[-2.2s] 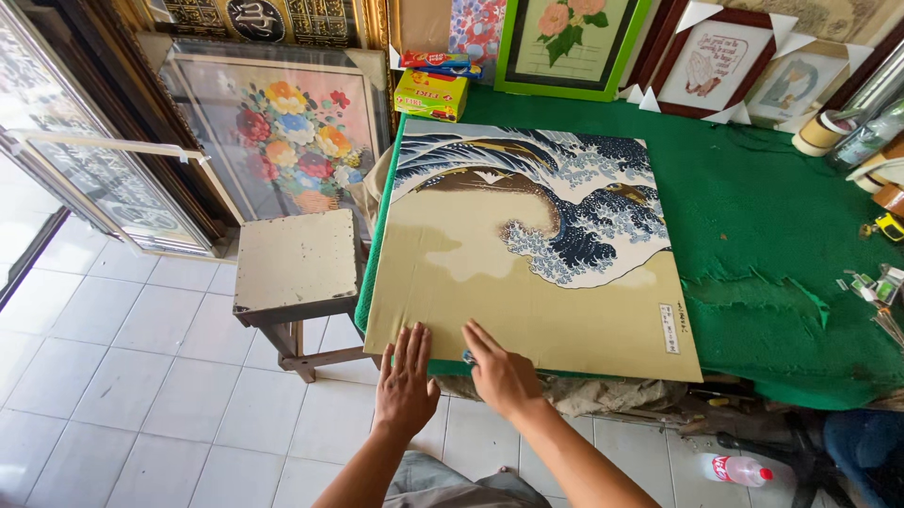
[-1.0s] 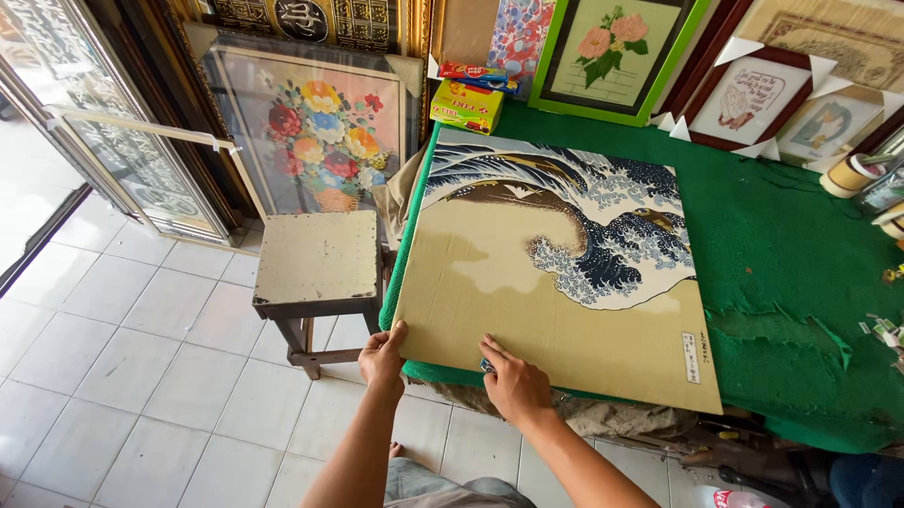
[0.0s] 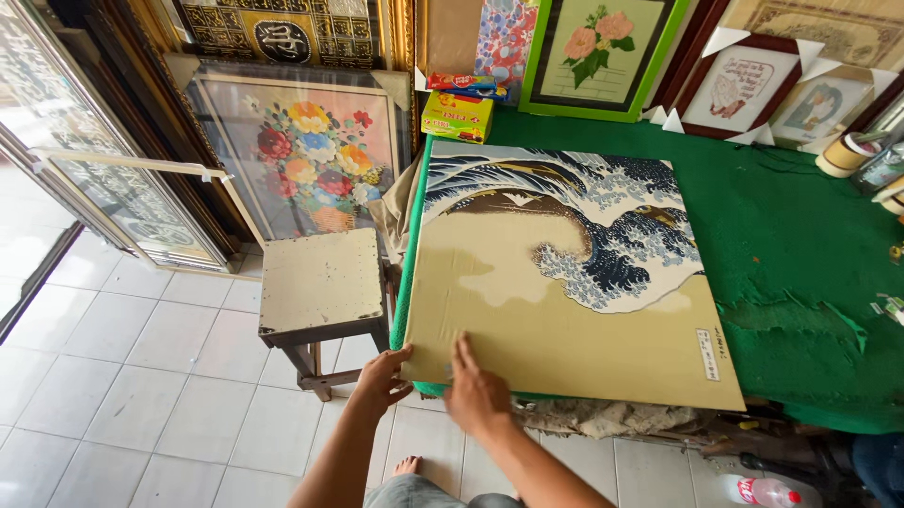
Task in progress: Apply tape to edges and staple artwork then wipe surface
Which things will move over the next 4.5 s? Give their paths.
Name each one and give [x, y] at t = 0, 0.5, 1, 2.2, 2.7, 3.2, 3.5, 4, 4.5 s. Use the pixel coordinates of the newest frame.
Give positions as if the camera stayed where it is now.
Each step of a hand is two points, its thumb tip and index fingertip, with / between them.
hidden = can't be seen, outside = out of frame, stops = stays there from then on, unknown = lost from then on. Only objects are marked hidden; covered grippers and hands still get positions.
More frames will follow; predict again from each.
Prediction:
wave artwork on plywood board: [559, 260] [559, 260] [587, 242] [864, 177] [865, 171] [878, 154] [866, 150] [867, 143] [871, 138]
small metal stapler with blue tips: [452, 378] [423, 373] [461, 354] outside outside outside outside outside outside
left hand: [412, 345]/[400, 359] [414, 330]/[406, 359] [452, 304]/[448, 322] outside outside outside outside outside outside
right hand: [457, 385]/[461, 338] [421, 393]/[421, 337] [455, 349]/[454, 320] outside outside outside outside outside outside

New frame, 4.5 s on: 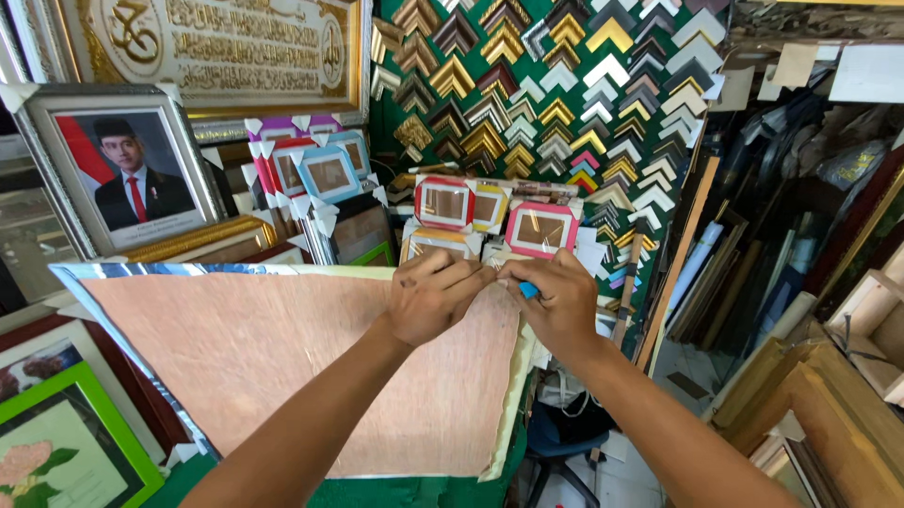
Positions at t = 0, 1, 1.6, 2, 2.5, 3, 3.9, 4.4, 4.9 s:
wave artwork on plywood board: [332, 374] [337, 367] [337, 361] [318, 363] stops
small metal stapler with blue tips: [530, 291] [525, 295] [580, 255] [517, 318] [508, 249] [502, 253] [526, 309] [512, 303] [502, 251]
left hand: [483, 273]/[492, 275] [483, 258]/[481, 264] [478, 254]/[480, 256] stops
right hand: [504, 277]/[498, 275] [513, 271]/[499, 266] [546, 282]/[559, 247] [535, 253]/[533, 275] [499, 261]/[508, 262] [491, 266]/[505, 271] [533, 258]/[504, 278] [511, 273]/[503, 266] [496, 269]/[508, 270]

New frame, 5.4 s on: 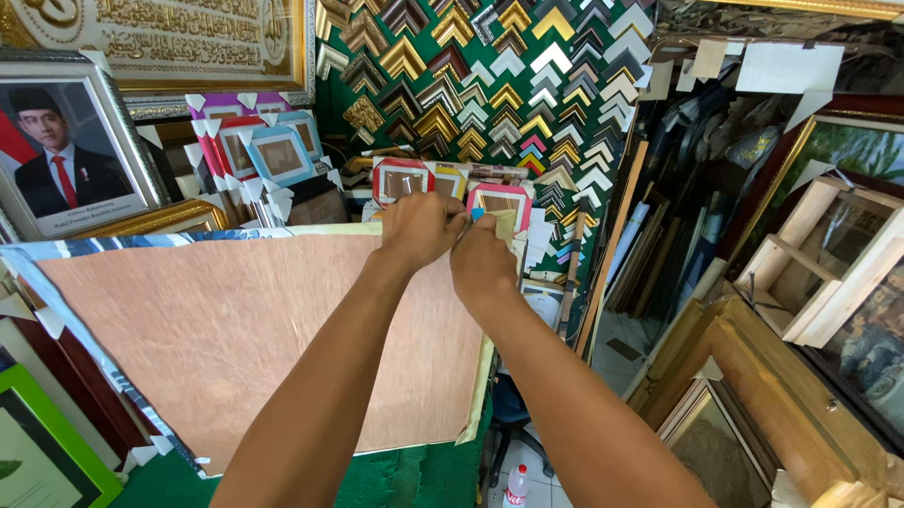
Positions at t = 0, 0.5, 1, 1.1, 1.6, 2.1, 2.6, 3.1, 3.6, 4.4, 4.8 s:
wave artwork on plywood board: [290, 343] [293, 344] [298, 344] [299, 344] [295, 344] [295, 340] [293, 338] [289, 342] [289, 346] outside outside
small metal stapler with blue tips: [477, 217] [503, 265] [523, 281] [516, 287] [508, 267] [513, 232] [498, 219] [492, 218] [501, 229] [527, 506] outside
left hand: [458, 218]/[465, 220] [461, 219]/[467, 221] [482, 217]/[482, 226] [481, 218]/[481, 226] [481, 218]/[482, 223] [481, 218]/[483, 224] [479, 220]/[486, 218] [479, 221]/[484, 223] [480, 228]/[485, 230] outside outside
right hand: [475, 239]/[483, 238] [493, 243]/[498, 241] [530, 220]/[527, 246] [526, 225]/[525, 247] [520, 216]/[502, 228] [505, 240]/[501, 234] [494, 232]/[503, 234] [492, 237]/[502, 236] [494, 257]/[514, 232] outside/[530, 496] outside

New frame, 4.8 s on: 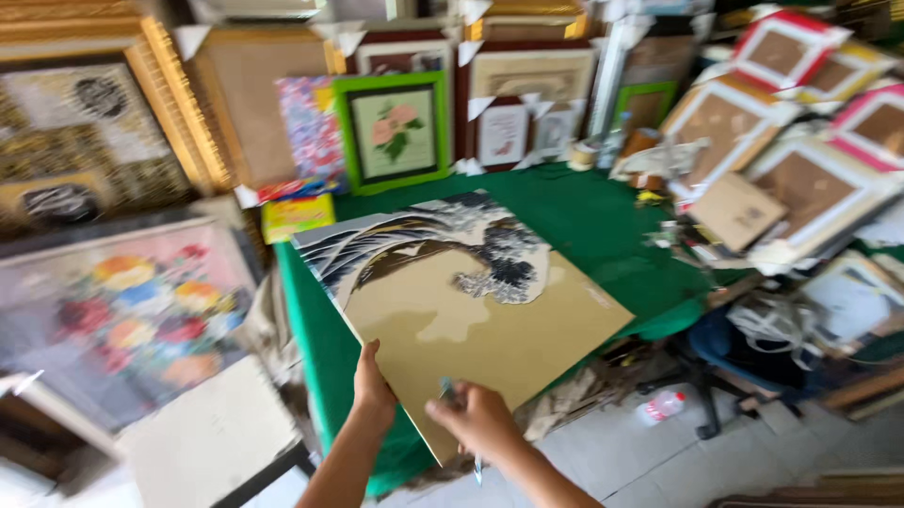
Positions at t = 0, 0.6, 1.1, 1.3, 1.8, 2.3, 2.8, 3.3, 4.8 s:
small metal stapler with blue tips: [458, 409] [495, 383] [517, 371] [501, 352] [483, 345] [481, 346] [485, 344] [404, 379] [367, 454]
left hand: [382, 339]/[399, 343] [400, 443]/[372, 405] [362, 460]/[331, 442] [382, 419]/[349, 399] [375, 404]/[348, 388] [380, 393]/[355, 388] [366, 393]/[341, 372] [375, 394]/[341, 373] [337, 400]/[348, 388]
right hand: [434, 402]/[456, 416] [497, 386]/[488, 372] [522, 376]/[521, 381] [506, 354]/[505, 361] [491, 350]/[489, 349] [487, 350]/[489, 353] [490, 350]/[490, 354] [409, 381]/[395, 360] [353, 459]/[356, 401]

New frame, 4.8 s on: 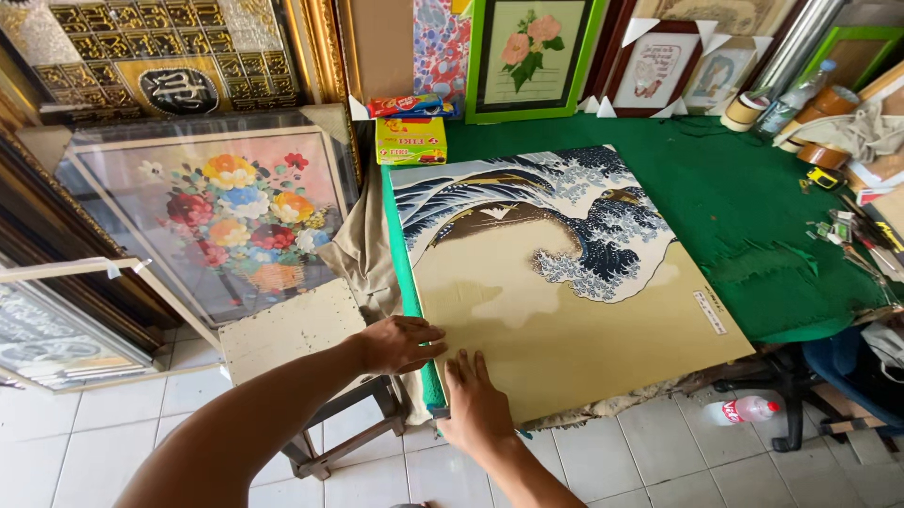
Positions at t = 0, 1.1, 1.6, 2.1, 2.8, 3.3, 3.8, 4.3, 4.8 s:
wave artwork on plywood board: [544, 268] [775, 162] [773, 156] [766, 147] [776, 136] [760, 133] [761, 125] [754, 125] [762, 121]
small metal stapler with blue tips: [459, 416] outside outside outside outside outside outside outside outside
left hand: [434, 355]/[446, 345] outside outside outside outside outside outside outside outside
right hand: [443, 418]/[451, 359] outside outside outside outside outside outside outside outside

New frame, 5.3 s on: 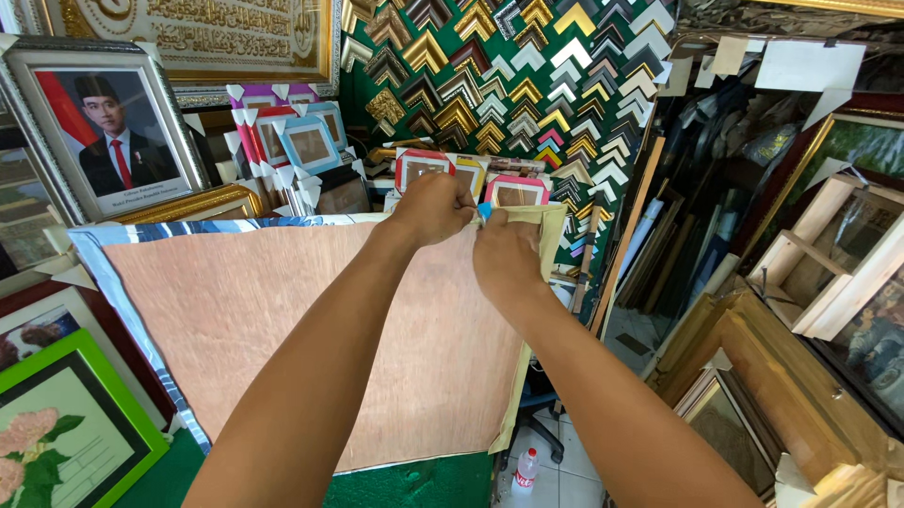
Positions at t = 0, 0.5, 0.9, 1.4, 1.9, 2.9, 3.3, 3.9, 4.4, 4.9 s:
wave artwork on plywood board: [342, 339] [341, 339] [361, 342] [403, 375] outside outside outside outside [428, 441] [420, 381]
small metal stapler with blue tips: [484, 214] [479, 208] [583, 178] [508, 231] [473, 485] outside outside outside [453, 322] [479, 242]
left hand: [472, 212]/[473, 212] [467, 213]/[470, 212] [482, 220]/[478, 216] [463, 263]/[444, 235] outside outside outside outside [360, 378]/[356, 336] [404, 274]/[403, 261]
right hand: [484, 230]/[496, 230] [483, 231]/[488, 230] [554, 193]/[557, 193] [508, 253]/[488, 236] outside outside outside outside [475, 360]/[473, 338] [495, 256]/[485, 251]

